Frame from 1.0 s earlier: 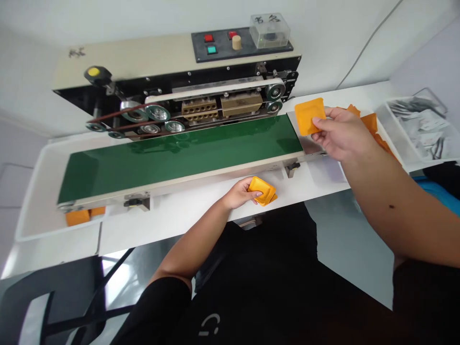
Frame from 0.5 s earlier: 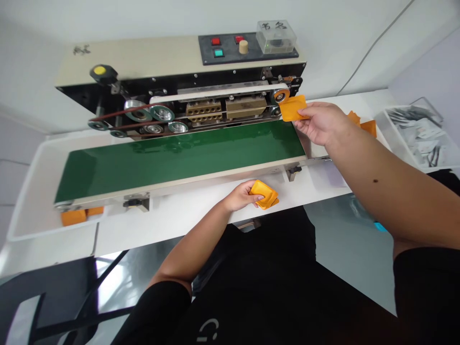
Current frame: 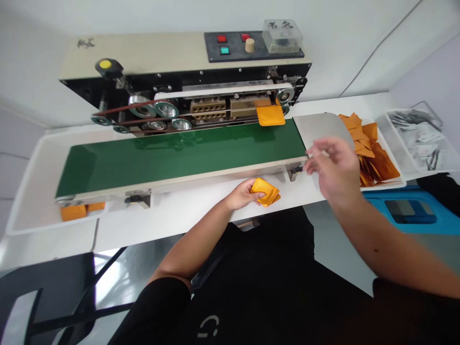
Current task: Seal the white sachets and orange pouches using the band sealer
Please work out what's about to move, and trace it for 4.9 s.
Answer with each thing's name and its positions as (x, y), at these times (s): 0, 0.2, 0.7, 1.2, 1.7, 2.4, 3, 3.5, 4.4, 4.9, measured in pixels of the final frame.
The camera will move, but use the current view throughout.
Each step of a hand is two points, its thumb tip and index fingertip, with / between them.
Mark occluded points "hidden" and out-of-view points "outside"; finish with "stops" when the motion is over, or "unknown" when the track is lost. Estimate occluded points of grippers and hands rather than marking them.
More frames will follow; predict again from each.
small stack of orange pouches: (265, 192) (268, 194) (287, 200) (284, 196) (289, 186) (287, 183) (288, 184) (295, 186) (303, 188) (303, 197)
orange pouch: hidden hidden hidden hidden hidden (344, 113) (326, 106) (275, 121) stops
left hand: (265, 196)/(265, 189) (270, 196)/(267, 182) (286, 208)/(288, 194) (281, 208)/(284, 199) (279, 197)/(286, 192) (302, 121)/(295, 130) (296, 127)/(296, 124) (300, 204)/(300, 189) (308, 211)/(308, 190) (309, 186)/(321, 179)
right hand: (310, 153)/(313, 148) (285, 200)/(288, 189) (289, 200)/(283, 193) (289, 209)/(277, 195) (288, 191)/(282, 187) (288, 190)/(282, 185) (289, 191)/(282, 185) (291, 194)/(282, 187) (303, 197)/(291, 190) (308, 199)/(297, 201)

